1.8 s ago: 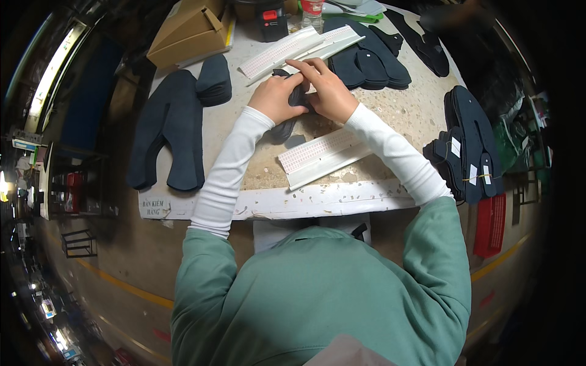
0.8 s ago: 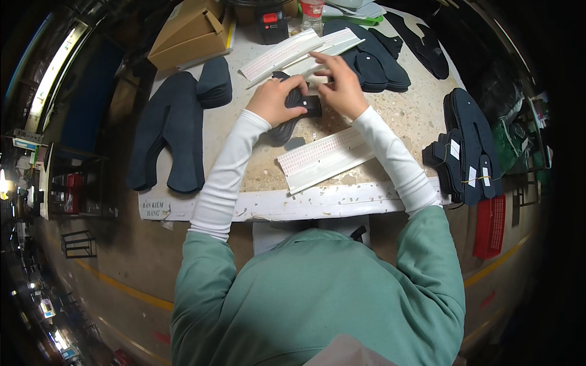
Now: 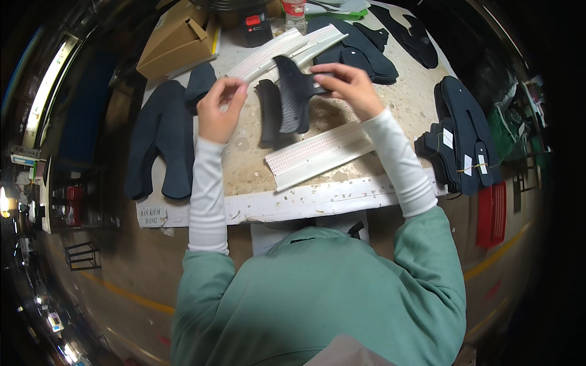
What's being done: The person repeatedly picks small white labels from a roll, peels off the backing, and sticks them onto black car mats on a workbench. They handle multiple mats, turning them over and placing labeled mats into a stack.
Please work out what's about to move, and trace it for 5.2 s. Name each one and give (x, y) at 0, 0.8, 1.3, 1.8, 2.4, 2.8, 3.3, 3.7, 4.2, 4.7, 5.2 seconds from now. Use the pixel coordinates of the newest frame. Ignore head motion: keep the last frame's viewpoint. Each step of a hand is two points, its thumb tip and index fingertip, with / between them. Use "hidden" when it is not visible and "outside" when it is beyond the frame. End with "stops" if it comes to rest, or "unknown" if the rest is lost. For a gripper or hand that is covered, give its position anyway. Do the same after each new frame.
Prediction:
white label sheet with red print: (317, 156) (291, 170) (289, 181) (284, 182) (284, 183) (284, 188) (283, 186) (284, 187) (290, 173) (293, 184) (294, 181)
black T-shaped perforated pieces: (295, 90) (376, 116) (376, 104) (384, 115) stops
left hand: (244, 88)/(245, 83) (244, 175)/(246, 165) (238, 166)/(239, 162) (257, 164)/(260, 159) (260, 161)/(263, 158) (260, 161)/(263, 156) (260, 158)/(266, 154) (263, 159)/(266, 156) (256, 158)/(260, 157) (260, 161)/(265, 164) (266, 166)/(270, 167)
right hand: (319, 79)/(312, 71) (393, 111)/(398, 98) (365, 111)/(371, 110) (279, 156)/(275, 148) (281, 158)/(281, 150) (275, 160)/(265, 148) (277, 158)/(266, 120) (276, 157)/(266, 117) (289, 148)/(276, 117) (279, 160)/(258, 141) (279, 164)/(256, 139)

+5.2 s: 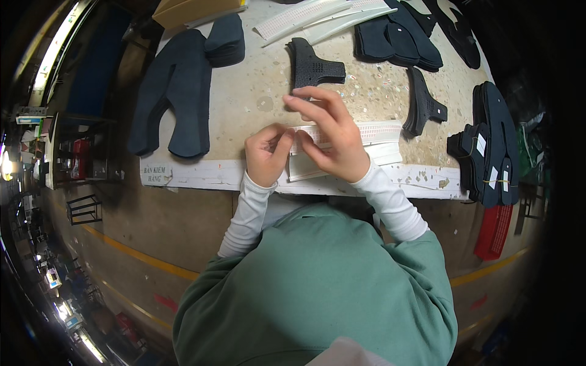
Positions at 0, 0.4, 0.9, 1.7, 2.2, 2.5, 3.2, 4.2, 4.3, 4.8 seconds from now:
white label sheet with red print: (322, 154) (326, 155) (344, 143) stops
left hand: (290, 131)/(293, 133) (292, 132)/(294, 134) (317, 68)/(314, 55) (317, 73)/(318, 60) (317, 82)/(316, 60) (318, 72)/(315, 57) (309, 65)/(313, 47) (316, 72)/(320, 56) (315, 71)/(319, 55) (316, 75)/(322, 61)
right hand: (307, 132)/(287, 100) (305, 130)/(296, 89) (336, 59)/(340, 54) (333, 70)/(332, 65) (332, 69)/(330, 56) (343, 56)/(347, 47) (339, 62)/(336, 39) (345, 62)/(340, 24) (343, 64)/(340, 22) (347, 60)/(340, 18)

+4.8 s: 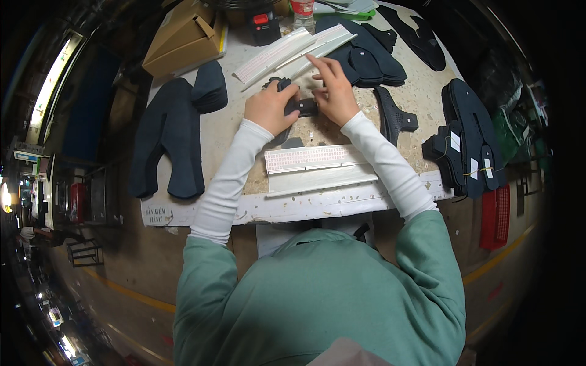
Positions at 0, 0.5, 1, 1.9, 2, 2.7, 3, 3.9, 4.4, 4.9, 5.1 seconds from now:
white label sheet with red print: (319, 169) (319, 169) (319, 169) (319, 169) (355, 173) (336, 178) (317, 178) (311, 174) stops
black T-shaped perforated pieces: (294, 106) (293, 107) (287, 104) (393, 118) (392, 118) (393, 117) stops
left hand: (292, 111)/(295, 97) (295, 115)/(295, 99) (294, 116)/(291, 78) (309, 165)/(309, 136) (304, 166)/(302, 150) (283, 166)/(280, 157) (280, 160)/(283, 159) (254, 159)/(253, 155) (299, 118)/(292, 104) (298, 114)/(294, 105) (288, 109)/(288, 101)
right hand: (318, 92)/(306, 55) (309, 97)/(294, 70) (300, 93)/(293, 94) (408, 98)/(403, 98) (402, 104)/(410, 110) (412, 102)/(422, 97) (330, 141)/(327, 132) (312, 125)/(311, 121) (307, 108)/(308, 105) (320, 95)/(322, 93) (316, 100)/(316, 98)

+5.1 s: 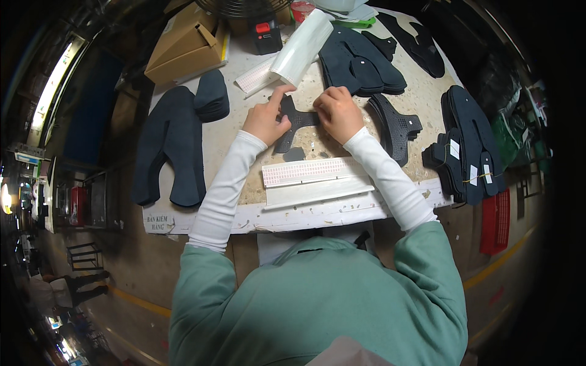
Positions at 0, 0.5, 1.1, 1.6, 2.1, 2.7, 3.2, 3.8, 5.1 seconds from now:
white label sheet with red print: (316, 182) (316, 182) (316, 182) (316, 182) (424, 68) (419, 94) stops
white label sheet with backing flap: (301, 48) (301, 48) (301, 48) (301, 48) (301, 48) (301, 48) (301, 48) (301, 48) (275, 46)
black T-shaped perforated pieces: (295, 120) (298, 118) (390, 110) (397, 126) (397, 126) (391, 133) (332, 102) (308, 114) (297, 112)
left hand: (289, 118)/(289, 111) (298, 124)/(297, 99) (286, 156)/(290, 141) (280, 133)/(284, 128) (259, 109)/(264, 105) (274, 115)/(278, 112) (324, 144)/(310, 93) (313, 142)/(294, 92) (307, 133)/(288, 103)
right hand: (317, 109)/(317, 107) (312, 102)/(310, 105) (408, 99)/(399, 90) (336, 178)/(324, 148) (433, 86)/(432, 75) (384, 139)/(405, 129) (323, 131)/(339, 96) (300, 136)/(303, 100) (286, 69)/(277, 64)

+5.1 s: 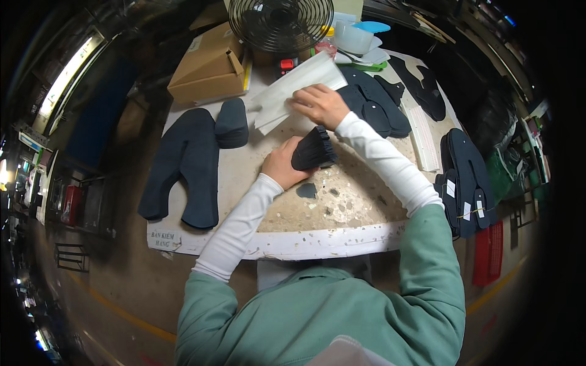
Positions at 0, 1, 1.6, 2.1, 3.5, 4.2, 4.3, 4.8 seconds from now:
white label sheet with backing flap: (298, 84) (363, 91) (363, 91) (363, 91) (363, 91) (363, 91) (350, 91) (358, 85)
white label sheet with red print: (273, 116) (356, 105) stops
black T-shaped perforated pieces: (312, 150) (275, 123) (267, 109) stops
stack of dark oval pads: (232, 124) (232, 124) (232, 124) (236, 131) (307, 146) (298, 149) stops
left hand: (318, 170)/(303, 140) (280, 129)/(278, 128) (297, 147)/(291, 150) (306, 153)/(300, 156) (305, 161)/(285, 129) (288, 143)/(274, 137) (288, 144)/(274, 137) (255, 122)/(251, 119)
right hand: (305, 107)/(297, 101) (285, 108)/(285, 116) (247, 99)/(250, 88) (231, 134)/(234, 113) (340, 125)/(320, 121) (338, 100)/(340, 94) (351, 85)/(352, 77) (378, 71)/(376, 63)

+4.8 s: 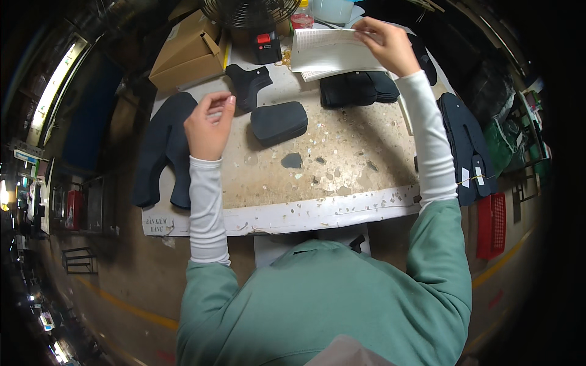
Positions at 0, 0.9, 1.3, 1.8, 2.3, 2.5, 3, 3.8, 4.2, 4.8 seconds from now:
white label sheet with backing flap: (337, 51) (317, 173) (311, 173) (312, 174) (310, 179) (309, 180) (311, 179) (313, 170) (316, 176) (319, 170)
left hand: (232, 97)/(229, 95) (300, 159)/(296, 154) (297, 154)/(297, 154) (296, 156)/(297, 156) (294, 155)/(298, 157) (294, 154)/(299, 157) (299, 158)/(300, 158) (291, 151)/(294, 151) (293, 153)/(295, 153) (283, 133)/(284, 127)
right hand: (356, 35)/(354, 28) (313, 149)/(311, 143) (305, 150)/(305, 144) (308, 145)/(304, 138) (305, 153)/(289, 134) (303, 153)/(291, 132) (303, 144)/(300, 118) (310, 144)/(296, 122) (307, 150)/(288, 125) (311, 125)/(306, 118)

